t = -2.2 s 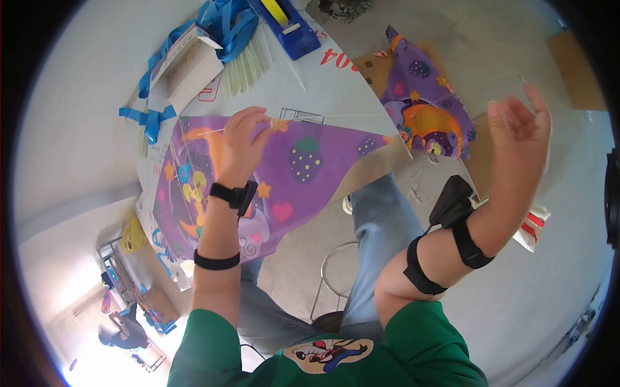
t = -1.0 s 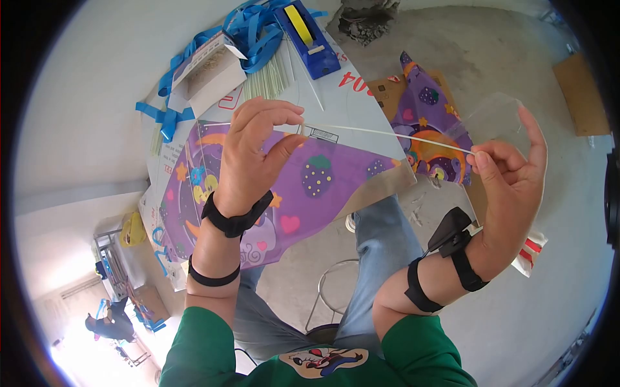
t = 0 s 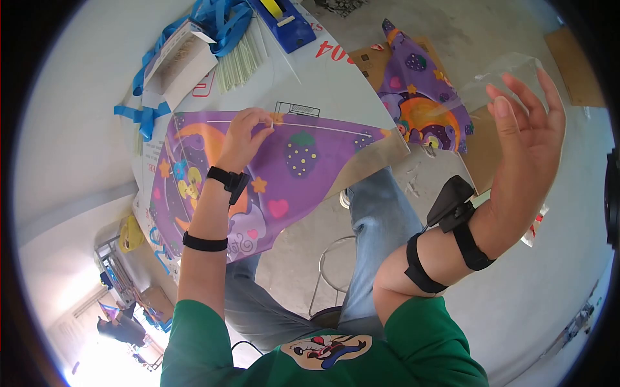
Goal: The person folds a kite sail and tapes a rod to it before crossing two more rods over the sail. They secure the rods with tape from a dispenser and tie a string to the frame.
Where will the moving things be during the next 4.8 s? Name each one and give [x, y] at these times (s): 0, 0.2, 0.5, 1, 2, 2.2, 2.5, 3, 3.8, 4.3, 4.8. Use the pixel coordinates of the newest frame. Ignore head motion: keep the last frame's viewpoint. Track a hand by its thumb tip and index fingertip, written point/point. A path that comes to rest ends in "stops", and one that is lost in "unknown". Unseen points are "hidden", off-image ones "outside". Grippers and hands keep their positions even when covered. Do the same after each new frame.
thin white rod with connector: [273, 123] [274, 122] [274, 122] [274, 122] [272, 115] [277, 118] [276, 119] [276, 120] [274, 120] [291, 104] [308, 113]
strip of clear tape: [499, 68] [503, 66] [503, 61] [501, 60] [502, 59] [503, 82] [524, 92] [526, 93] [526, 92] [504, 69] [501, 51]
left hand: [269, 131]/[267, 123] [270, 130]/[268, 122] [269, 130]/[267, 122] [270, 129]/[267, 122] [268, 123]/[265, 116] [274, 127]/[272, 119] [273, 127]/[270, 119] [272, 128]/[271, 120] [272, 128]/[270, 119] [285, 118]/[279, 102] [296, 126]/[298, 108]
right hand: [499, 98]/[532, 74] [498, 97]/[531, 73] [496, 97]/[530, 72] [497, 97]/[523, 68] [497, 97]/[525, 68] [520, 99]/[553, 92] [541, 108]/[574, 121] [540, 109]/[572, 118] [529, 101]/[565, 111] [540, 87]/[535, 82] [549, 95]/[510, 69]

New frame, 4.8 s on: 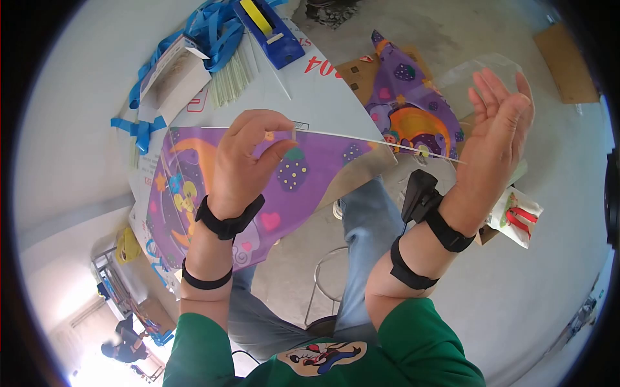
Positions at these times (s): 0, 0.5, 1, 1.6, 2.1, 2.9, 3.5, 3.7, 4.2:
thin white rod with connector: [294, 131] [298, 131] [266, 137] stops
strip of clear tape: [480, 60] [480, 61] [499, 66] [498, 65] [499, 67] [490, 63] stops
left hand: [284, 143]/[285, 127] [292, 145]/[289, 127] [264, 147]/[262, 138] stops
right hand: [528, 99]/[491, 76] [526, 98]/[493, 75] [532, 103]/[504, 80] [527, 99]/[514, 79] stops

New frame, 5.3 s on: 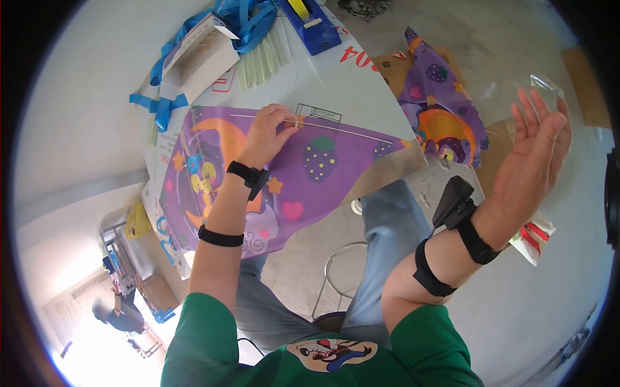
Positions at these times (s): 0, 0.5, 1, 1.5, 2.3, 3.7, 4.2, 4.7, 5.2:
left hand: [294, 130]/[292, 121] [255, 136]/[253, 123] [216, 171]/[202, 156] [218, 172]/[202, 156] unknown
right hand: [560, 115]/[552, 99] [558, 113]/[550, 97] [556, 113]/[554, 101] [554, 109]/[553, 97] [552, 108]/[552, 97] [552, 106]/[551, 98] [551, 105]/[548, 94] stops

